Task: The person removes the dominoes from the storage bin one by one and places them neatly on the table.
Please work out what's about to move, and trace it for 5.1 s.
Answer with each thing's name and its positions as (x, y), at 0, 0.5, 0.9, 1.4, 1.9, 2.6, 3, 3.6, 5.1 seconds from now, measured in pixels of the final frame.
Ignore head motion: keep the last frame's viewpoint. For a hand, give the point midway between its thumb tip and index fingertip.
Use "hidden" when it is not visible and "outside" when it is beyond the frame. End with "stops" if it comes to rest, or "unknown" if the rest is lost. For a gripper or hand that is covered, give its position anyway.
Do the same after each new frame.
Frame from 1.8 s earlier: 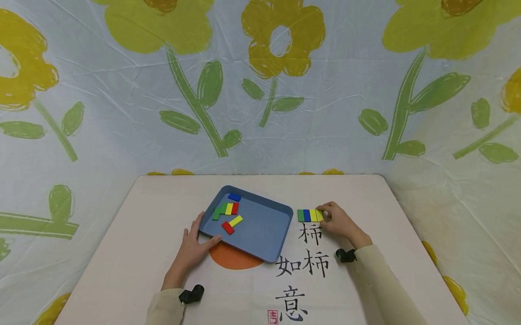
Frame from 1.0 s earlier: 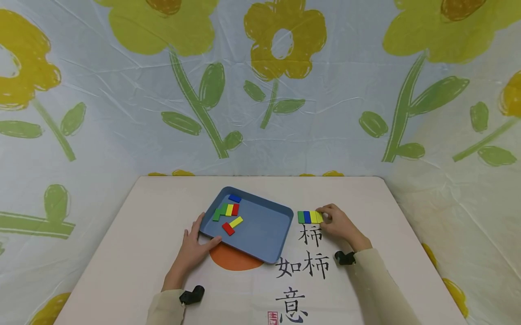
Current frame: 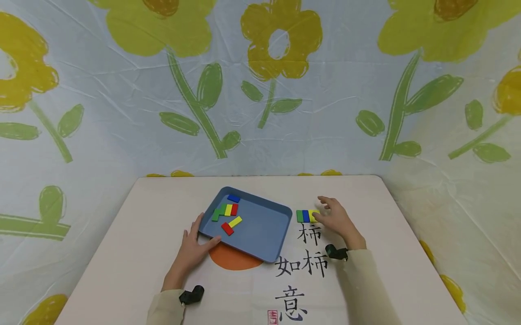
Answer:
red domino: (234, 209) (234, 209) (234, 209) (234, 209) (234, 208) (235, 209) (237, 208) (255, 205) (323, 213)
right hand: (317, 206) (287, 199) (257, 202) (236, 207) (233, 209) (234, 210) (235, 208) (254, 207) (324, 214)

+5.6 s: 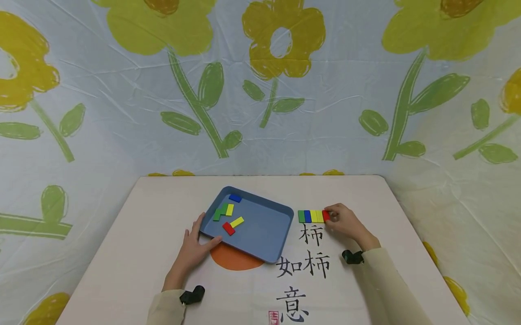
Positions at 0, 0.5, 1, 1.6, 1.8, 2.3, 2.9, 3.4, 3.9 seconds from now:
right hand: (327, 217) (327, 218) (327, 217) (322, 207) (314, 203) (286, 197) (258, 204) (245, 214) (240, 222)

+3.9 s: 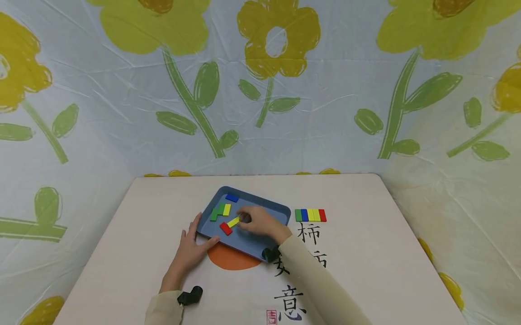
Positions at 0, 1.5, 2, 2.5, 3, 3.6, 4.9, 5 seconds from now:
yellow domino: (234, 221) (241, 223) (262, 208) (307, 206) (330, 214) (328, 215) hidden hidden
right hand: (236, 221) (239, 223) (260, 210) (306, 207) (329, 216) (328, 218) (318, 202) (310, 200)

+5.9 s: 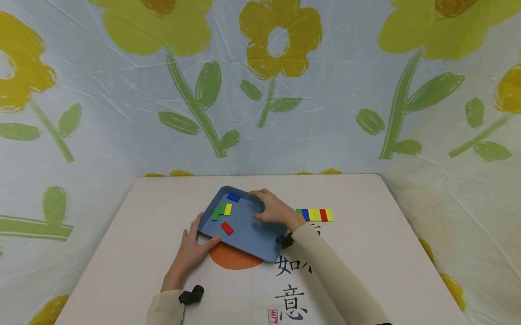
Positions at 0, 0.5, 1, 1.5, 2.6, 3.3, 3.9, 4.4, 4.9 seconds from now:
green domino: (222, 209) (222, 209) (222, 209) (222, 209) (227, 209) (247, 204) (286, 200) (322, 206) (337, 214)
right hand: (251, 205) (234, 211) (230, 211) (226, 210) (227, 212) (248, 206) (287, 202) (325, 208) (340, 215)

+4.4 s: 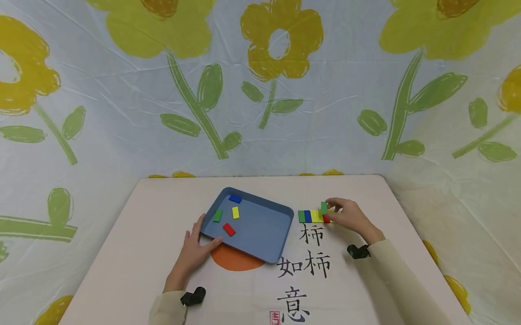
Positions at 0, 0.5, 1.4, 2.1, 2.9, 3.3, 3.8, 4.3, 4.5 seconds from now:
green domino: (324, 208) (338, 215) stops
right hand: (327, 209) (342, 216) (341, 217) (337, 207) (272, 199) (247, 206) (237, 212) stops

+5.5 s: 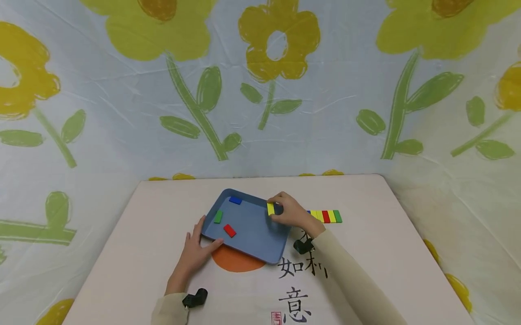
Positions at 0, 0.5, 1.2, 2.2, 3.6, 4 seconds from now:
yellow domino: (271, 209) (295, 209) (330, 214) (344, 215) stops
right hand: (269, 211) (293, 211) (329, 214) (344, 216) (345, 217) (345, 211)

